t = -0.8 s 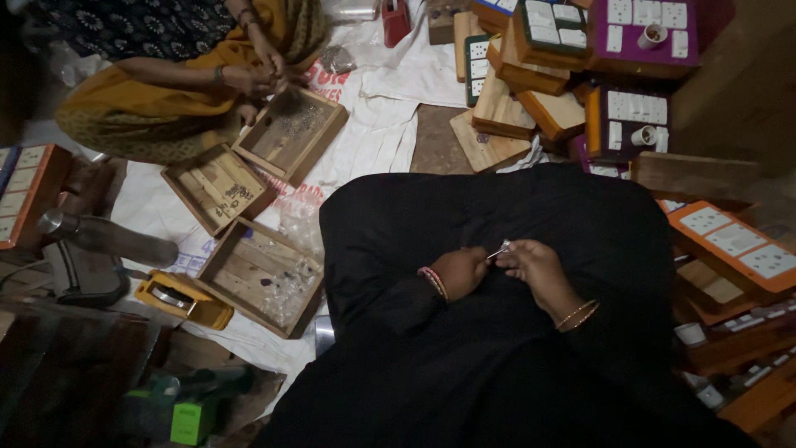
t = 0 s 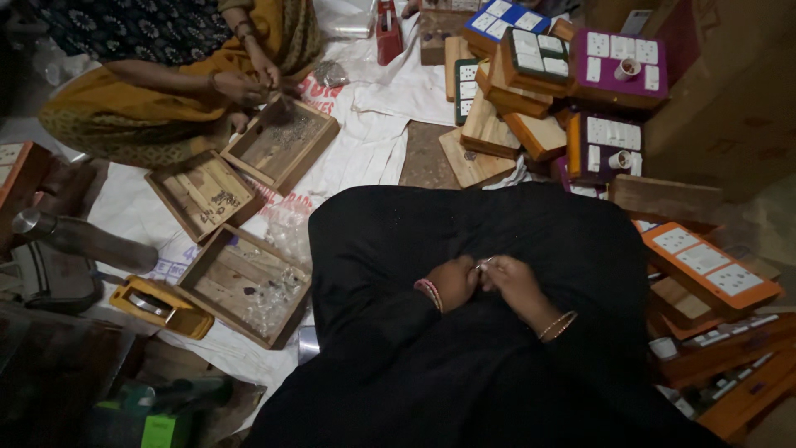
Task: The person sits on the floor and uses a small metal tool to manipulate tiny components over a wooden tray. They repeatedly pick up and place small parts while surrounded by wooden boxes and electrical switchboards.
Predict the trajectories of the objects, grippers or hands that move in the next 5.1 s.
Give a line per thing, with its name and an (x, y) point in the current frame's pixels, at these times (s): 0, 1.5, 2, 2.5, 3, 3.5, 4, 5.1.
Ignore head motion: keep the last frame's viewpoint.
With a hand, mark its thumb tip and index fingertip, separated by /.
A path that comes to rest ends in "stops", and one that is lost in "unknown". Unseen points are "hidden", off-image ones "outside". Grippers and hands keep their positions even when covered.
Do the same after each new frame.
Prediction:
small thin metal tool: (481, 263) (480, 259) (474, 255) (476, 256) (467, 249) (470, 256) (446, 239) hidden
left hand: (475, 271)/(470, 269) (480, 276)/(478, 272) (477, 268)/(477, 271) (474, 269)/(470, 270) (464, 267)/(459, 265) (471, 273)/(467, 269) (455, 251)/(459, 248) (432, 241)/(438, 247)
right hand: (483, 264)/(476, 265) (480, 282)/(486, 284) (488, 275)/(482, 277) (487, 277)/(486, 283) (484, 280)/(488, 285) (486, 273)/(484, 270) (469, 315)/(460, 314) (480, 286)/(473, 277)

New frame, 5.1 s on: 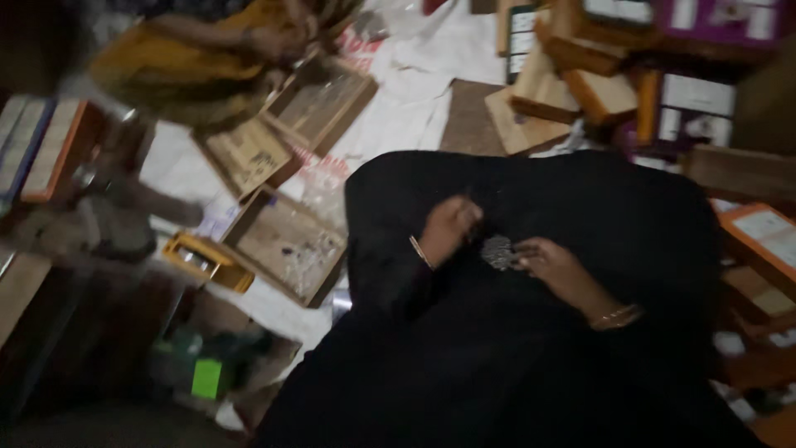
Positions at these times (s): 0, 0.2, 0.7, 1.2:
left hand: (473, 208)/(479, 215) (366, 179)/(368, 180) (324, 251)/(304, 246) (300, 240)/(294, 244)
right hand: (521, 258)/(514, 248) (541, 261)/(535, 257) (554, 267)/(551, 266) (541, 271)/(533, 264)

